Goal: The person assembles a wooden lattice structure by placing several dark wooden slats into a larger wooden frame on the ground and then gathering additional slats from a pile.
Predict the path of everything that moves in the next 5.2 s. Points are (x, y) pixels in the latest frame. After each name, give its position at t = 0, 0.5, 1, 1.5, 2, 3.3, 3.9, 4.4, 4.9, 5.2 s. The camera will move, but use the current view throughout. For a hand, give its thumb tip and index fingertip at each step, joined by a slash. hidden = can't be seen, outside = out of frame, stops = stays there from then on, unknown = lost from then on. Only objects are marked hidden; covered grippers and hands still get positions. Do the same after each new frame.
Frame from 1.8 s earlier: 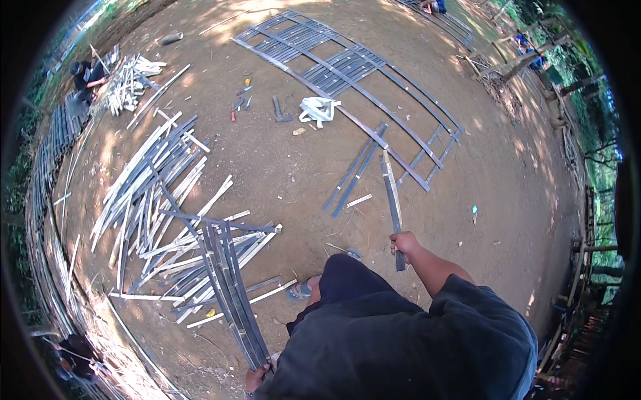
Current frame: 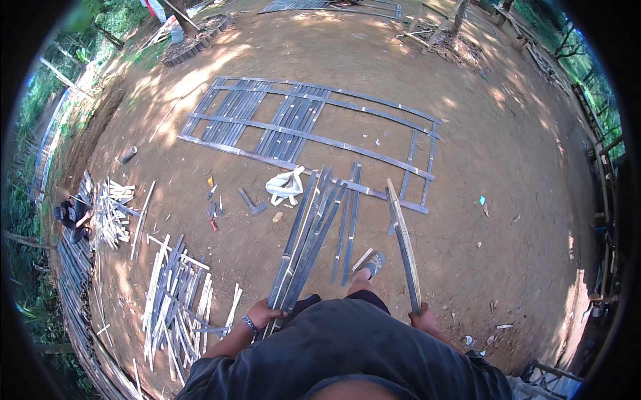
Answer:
bundle of dark bamboo slats: (303, 240) (333, 179) (351, 142) (354, 146) stops
dark bamboo slat with pale edge: (405, 245) (401, 192) (381, 156) (375, 149) (371, 149) stops
left hand: (285, 315)/(284, 308) (316, 230)/(316, 224) (343, 175)/(340, 173) (346, 175)/(343, 173) (350, 179)/(346, 176) (344, 176)/(339, 169) (343, 174)/(337, 169) (342, 166)/(343, 167) stops
right hand: (410, 314)/(420, 307) (402, 242)/(408, 238) (366, 192)/(373, 192) (362, 175)/(369, 174) (356, 176)/(363, 175) (358, 181)/(361, 180) (358, 181)/(361, 180) (359, 186)/(365, 184) stops

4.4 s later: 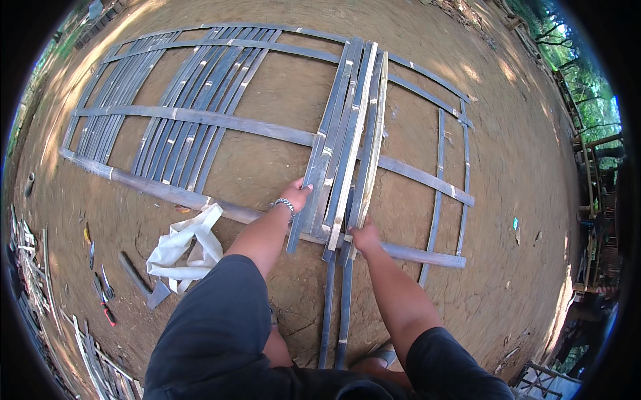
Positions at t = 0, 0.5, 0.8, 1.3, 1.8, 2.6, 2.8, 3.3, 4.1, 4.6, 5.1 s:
left hand: (311, 185)/(311, 184) (310, 176)/(310, 179) (306, 174)/(306, 176) (313, 196)/(306, 187) (309, 197)/(308, 194) (315, 205)/(303, 190) (316, 204)/(299, 178) (334, 231)/(343, 205) (333, 231)/(342, 205) (332, 231)/(340, 200) (332, 233)/(337, 203)
right hand: (349, 228)/(360, 219) (349, 231)/(361, 219) (347, 230)/(363, 217) (331, 218)/(353, 197) (325, 220)/(352, 197) (331, 211)/(351, 201) (340, 211)/(354, 205) (356, 219)/(367, 214) (345, 208)/(355, 203) (347, 200)/(356, 195) (344, 199)/(356, 195)

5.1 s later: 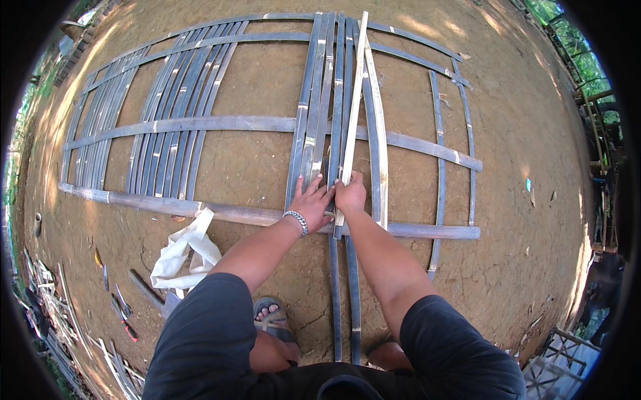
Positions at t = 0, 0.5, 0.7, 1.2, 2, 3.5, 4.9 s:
dark bamboo slat with pale edge: (377, 132) (377, 132) (377, 132) (375, 131) (385, 136) (359, 128) (369, 125)
left hand: (330, 219)/(331, 187) (329, 219)/(331, 189) (340, 218)/(340, 193) (357, 215)/(349, 190) (350, 219)/(349, 196) (344, 225)/(340, 203) (359, 238)/(358, 213)
right hand: (339, 181)/(351, 175) (355, 184)/(367, 176) (354, 191)/(363, 182) (376, 204)/(395, 183) (380, 208)/(399, 186) (364, 179)/(367, 166) (369, 191)/(378, 174)

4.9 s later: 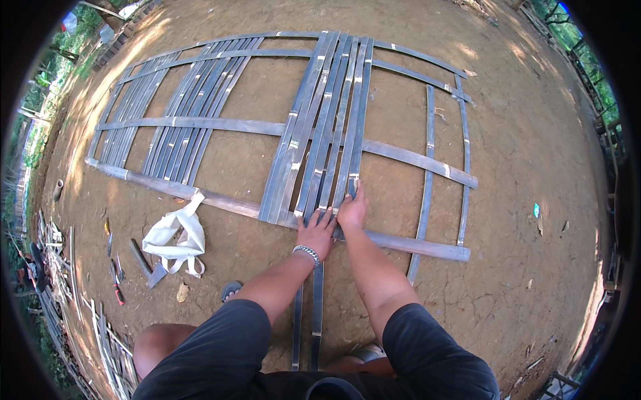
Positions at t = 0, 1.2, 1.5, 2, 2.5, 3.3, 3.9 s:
dark bamboo slat: (297, 302) (299, 313) (302, 321) (336, 254) (351, 262) (352, 230) (343, 246)
dark bamboo slat: (319, 285) (317, 312) (315, 320) (370, 227) (373, 208) (384, 155) (377, 145)
left hand: (332, 240)/(334, 217) (295, 334)/(293, 333) (290, 360)/(285, 356) (326, 261)/(327, 262) (335, 278)/(337, 272) (334, 250)/(331, 243) (321, 278)/(320, 267)
right hand: (349, 197)/(360, 182) (316, 326)/(324, 321) (315, 365)/(318, 365) (364, 226)/(364, 221) (375, 178)/(374, 183) (376, 162)/(383, 154) (368, 156)/(376, 147)

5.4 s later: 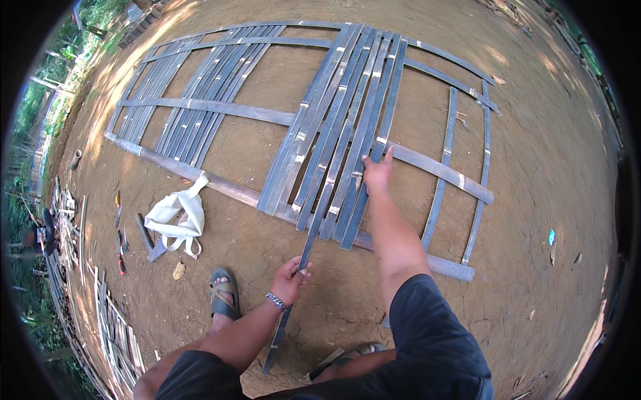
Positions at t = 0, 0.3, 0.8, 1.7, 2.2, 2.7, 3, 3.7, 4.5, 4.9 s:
dark bamboo slat: (306, 255) (309, 252) (317, 252) (417, 209) (460, 180) (457, 178) (462, 181) (472, 179) stops
dark bamboo slat: (438, 200) (438, 200) (438, 200) (438, 200) (438, 200) (438, 200) (438, 200) (433, 222) (427, 225) (436, 211)
left hand: (305, 271)/(307, 260) (307, 270)/(309, 259) (310, 271)/(313, 260) (432, 203)/(430, 190) (338, 303)/(338, 291) (334, 305)/(335, 295) (332, 306)/(332, 294) (346, 312)/(347, 298) (337, 304)/(338, 290) (324, 309)/(325, 295)
right hand: (364, 157)/(391, 148) (369, 156)/(393, 148) (367, 159)/(396, 148) (380, 312)/(394, 301) (446, 227)/(457, 220) (452, 212)/(462, 205) (450, 215)/(466, 208) (394, 298)/(413, 280) (383, 329)/(404, 315) (395, 312)/(414, 294)

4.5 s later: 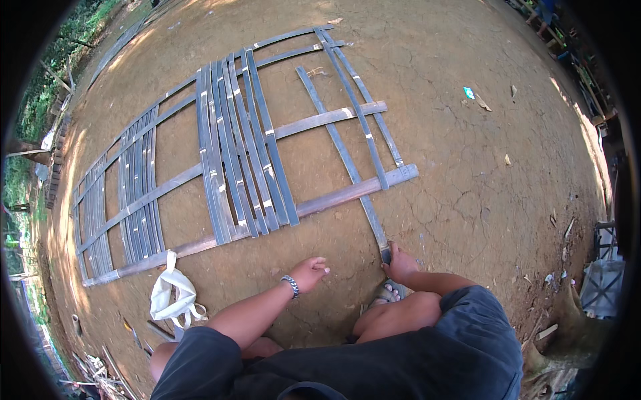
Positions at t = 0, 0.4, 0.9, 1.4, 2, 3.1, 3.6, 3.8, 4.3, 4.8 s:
dark bamboo slat: (349, 162) (346, 147) (347, 149) (345, 146) (342, 142) (336, 130) stops
left hand: (328, 271)/(324, 262) (323, 283)/(319, 274) (321, 276)/(316, 267) (325, 282)/(320, 273) (320, 277)/(314, 268) (257, 331)/(258, 322) outside/(220, 399) outside outside outside
right hand: (385, 265)/(393, 242) (381, 243)/(385, 219) (380, 251)/(387, 223) (379, 249)/(383, 218) (379, 240)/(387, 208) (424, 312)/(422, 286) (272, 360)/(285, 330) (249, 359)/(263, 330) (337, 370)/(344, 354) (339, 344)/(345, 331)

